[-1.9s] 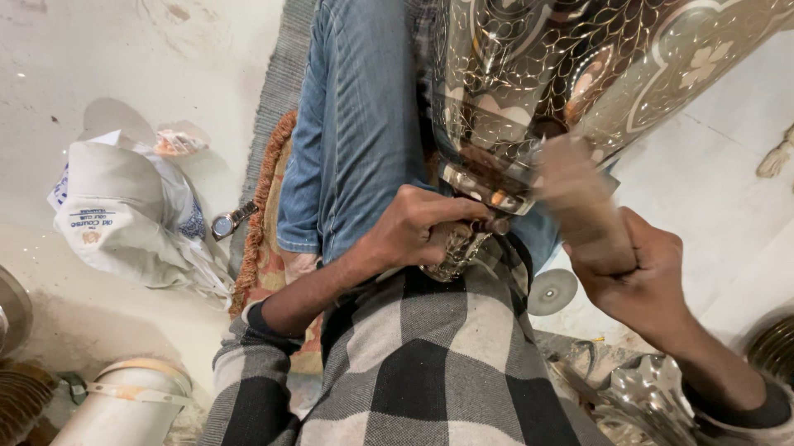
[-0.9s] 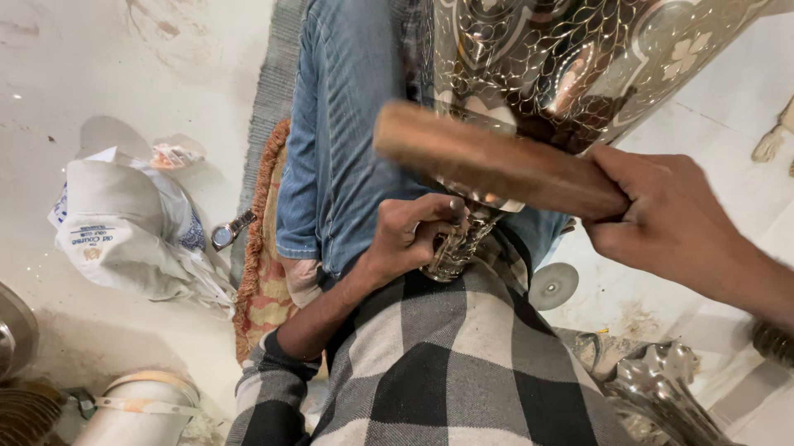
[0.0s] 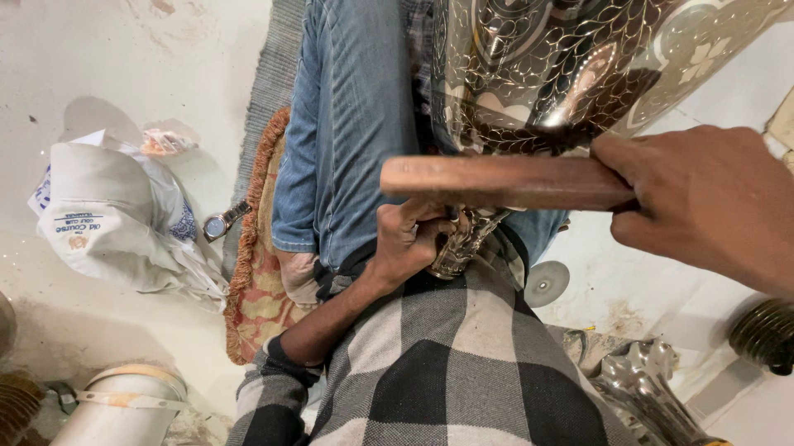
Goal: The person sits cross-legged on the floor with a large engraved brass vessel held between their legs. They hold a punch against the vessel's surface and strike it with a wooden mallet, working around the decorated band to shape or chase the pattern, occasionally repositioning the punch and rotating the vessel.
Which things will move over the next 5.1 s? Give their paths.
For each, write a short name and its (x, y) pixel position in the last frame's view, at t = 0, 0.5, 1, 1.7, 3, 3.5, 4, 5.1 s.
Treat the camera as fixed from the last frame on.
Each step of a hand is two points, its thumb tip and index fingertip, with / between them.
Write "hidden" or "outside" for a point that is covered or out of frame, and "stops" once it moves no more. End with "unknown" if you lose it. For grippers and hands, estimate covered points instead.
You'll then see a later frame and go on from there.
wooden mallet stick: (515, 182) (502, 159) (492, 182) (474, 172) (528, 209) (526, 192) (522, 191) (572, 244)
small metal punch: (448, 208) (443, 207) (445, 218) (442, 213) (463, 199) (453, 188) (454, 189) hidden
large engraved brass vessel: (558, 72) (555, 68) (552, 73) (553, 71) (515, 120) (498, 126) (480, 118) (445, 92)
left hand: (441, 217)/(455, 199) (432, 219)/(444, 207) (437, 219)/(444, 212) (437, 217)/(446, 212) (475, 198)/(484, 185) (452, 182)/(466, 174) (439, 185)/(472, 173) (404, 187)/(409, 179)
right hand: (627, 219)/(625, 188) (628, 209)/(625, 177) (609, 207)/(606, 179) (594, 210)/(599, 181) (493, 250)/(505, 246) (491, 244)/(505, 239) (531, 246)/(554, 221) (583, 246)/(614, 252)

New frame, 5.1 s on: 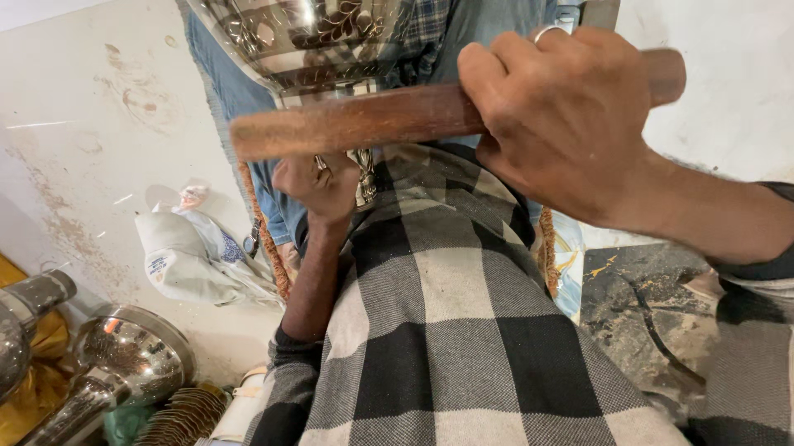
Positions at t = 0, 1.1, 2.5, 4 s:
wooden mallet stick: (447, 109) (384, 165) (486, 114) (511, 112)
small metal punch: hidden (334, 131) (437, 87) (437, 95)
left hand: (331, 146)/(327, 136) (363, 149)/(363, 142) (396, 97)/(433, 70) (394, 97)/(416, 83)
right hand: (478, 105)/(501, 89) (483, 142)/(477, 124) (448, 174)/(459, 139) (464, 172)/(477, 138)

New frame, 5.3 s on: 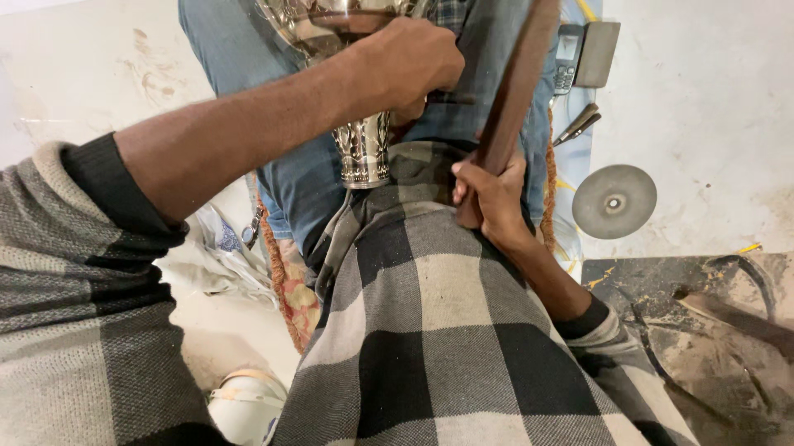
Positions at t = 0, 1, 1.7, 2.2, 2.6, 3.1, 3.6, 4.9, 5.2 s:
wooden mallet stick: (514, 102) (517, 94) (524, 78) (479, 87) (477, 90) (458, 83) (511, 85) (442, 84) (489, 108)
small metal punch: (447, 98) (448, 103) (402, 70) (413, 89) (414, 91) (418, 94) (417, 98) (411, 106) (410, 125)
large engraved brass vessel: (337, 22) (343, 22) (348, 5) (349, 27) (340, 27) (337, 27) (334, 20) stops
left hand: (406, 98)/(425, 86) (408, 103)/(437, 94) (385, 69)/(411, 41) (364, 108)/(404, 71) (367, 100)/(407, 69) (363, 110)/(408, 75) (363, 111)/(408, 81) (363, 105)/(413, 92) (366, 104)/(411, 101)
right hand: (457, 167)/(469, 144) (455, 160)/(472, 135) (464, 155)/(481, 138) (457, 166)/(476, 145) (461, 163)/(491, 148) (461, 158)/(483, 132) (449, 161)/(470, 137) (441, 147)/(466, 133) (443, 147)/(463, 135)

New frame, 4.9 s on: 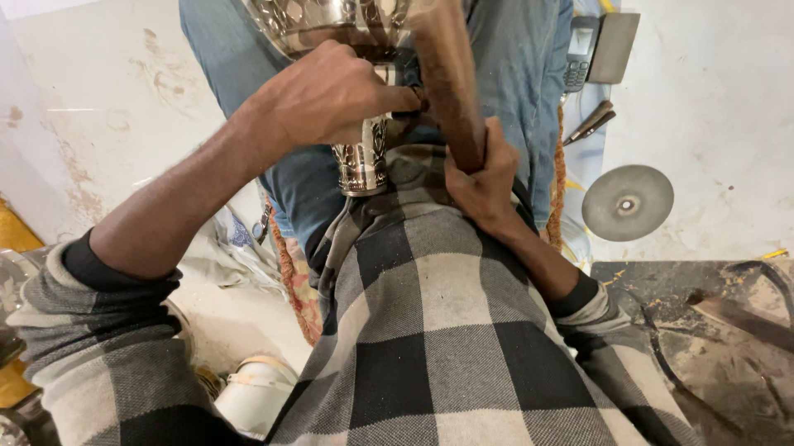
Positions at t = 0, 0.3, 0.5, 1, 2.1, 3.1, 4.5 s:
wooden mallet stick: (449, 81) (498, 106) (506, 150) (492, 67) (341, 121) (337, 130) (564, 51)
small metal punch: (416, 105) (415, 125) (409, 126) (268, 73) hidden hidden (433, 104)
large engraved brass vessel: (335, 22) (339, 19) (343, 16) (345, 22) (379, 19) (392, 30) (380, 13)
left hand: (367, 105)/(418, 92) (370, 103)/(416, 101) (371, 105)/(415, 107) (309, 86)/(284, 52) (381, 137)/(378, 117) (382, 147)/(383, 136) (392, 106)/(421, 78)
right hand: (447, 145)/(473, 131) (449, 145)/(470, 133) (451, 149)/(485, 139) (456, 140)/(471, 132) (460, 136)/(368, 99) (471, 127)/(370, 83) (508, 136)/(516, 122)

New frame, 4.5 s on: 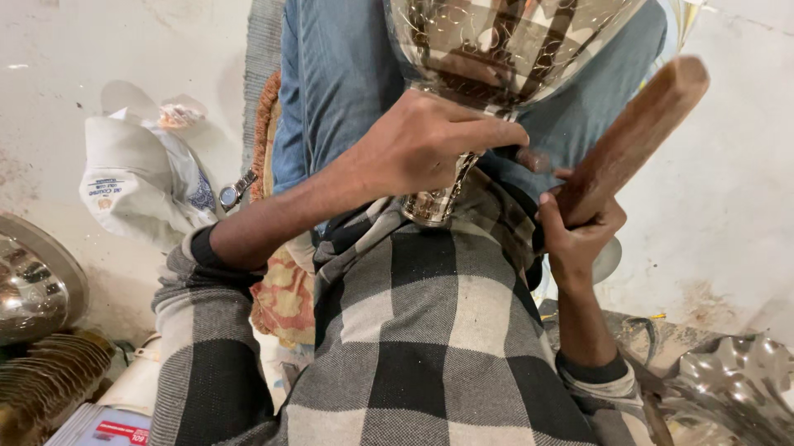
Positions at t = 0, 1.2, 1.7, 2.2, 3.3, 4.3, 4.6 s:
wooden mallet stick: (627, 142) (591, 160) (654, 193) (612, 171) (578, 203) (564, 223) (587, 256)
small metal punch: (519, 155) (525, 143) (526, 146) (523, 147) (523, 174) (508, 182) (503, 191)
large engraved brass vessel: (502, 43) (496, 59) (494, 59) (495, 60) (507, 65) (451, 150) (449, 154)
left hand: (468, 135)/(522, 129) (476, 126)/(524, 122) (476, 132)/(518, 123) (477, 133)/(518, 125) (472, 141)/(519, 149) (482, 144)/(487, 146) (477, 148)/(484, 151)
right hand: (547, 193)/(557, 182) (545, 207)/(567, 211) (589, 199)/(595, 206) (577, 199)/(590, 216) (561, 217)/(569, 231) (558, 208)/(573, 224) (565, 197)/(571, 210)

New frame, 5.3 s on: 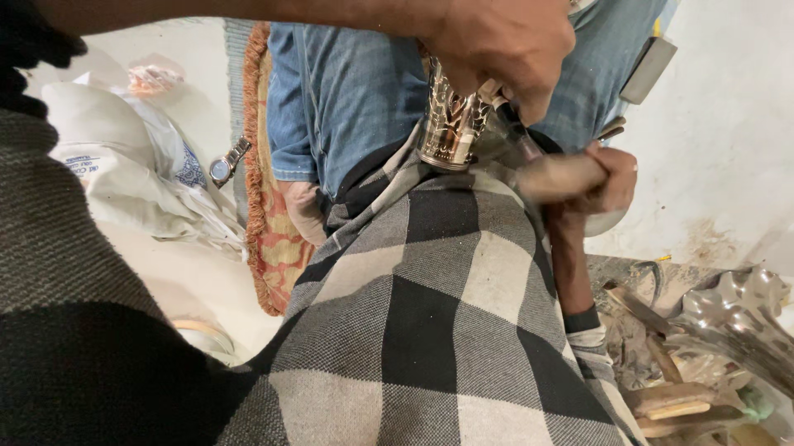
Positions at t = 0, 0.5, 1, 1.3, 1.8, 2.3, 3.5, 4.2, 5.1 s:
wooden mallet stick: (562, 177) (579, 193) (586, 228) (564, 173) (656, 82) (724, 14) (772, 94) (698, 112) (724, 213)
small metal punch: (514, 129) (508, 130) (513, 129) (520, 123) (528, 13) (551, 34) (570, 61) (562, 78) (535, 110)
large engraved brass vessel: (462, 99) (461, 101) (471, 96) (471, 96) outside outside outside outside outside
left hand: (491, 106)/(503, 111) (486, 104)/(504, 117) (484, 78)/(498, 90) (489, 74)/(504, 79) (496, 25)/outside (488, 25)/(550, 5) (505, 35)/(569, 30) (500, 48)/(552, 49) (490, 59)/(534, 74)
right hand: (592, 127)/(591, 146) (582, 128)/(603, 127) (606, 139)/(615, 158) (547, 149)/(584, 160) (577, 130)/(596, 133) (635, 94)/(671, 83) (713, 104)/(745, 118) (684, 114)/(704, 131) (654, 143)/(703, 141)

